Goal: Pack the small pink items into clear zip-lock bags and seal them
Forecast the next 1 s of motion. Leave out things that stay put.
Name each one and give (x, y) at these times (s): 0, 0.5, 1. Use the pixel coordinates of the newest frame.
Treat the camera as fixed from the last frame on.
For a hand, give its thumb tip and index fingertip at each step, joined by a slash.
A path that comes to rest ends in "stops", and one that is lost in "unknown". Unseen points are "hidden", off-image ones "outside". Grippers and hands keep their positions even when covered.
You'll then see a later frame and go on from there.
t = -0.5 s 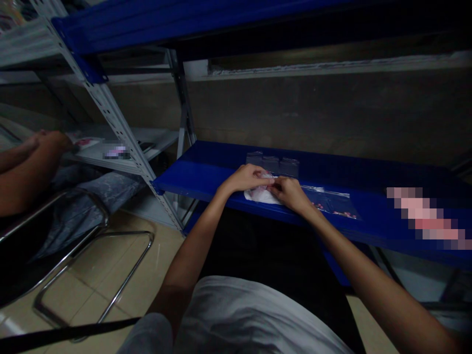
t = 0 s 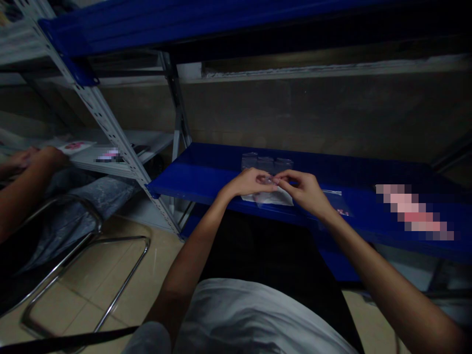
left hand: (279, 189)/(276, 185) (280, 190)/(278, 185) (272, 183)/(269, 177)

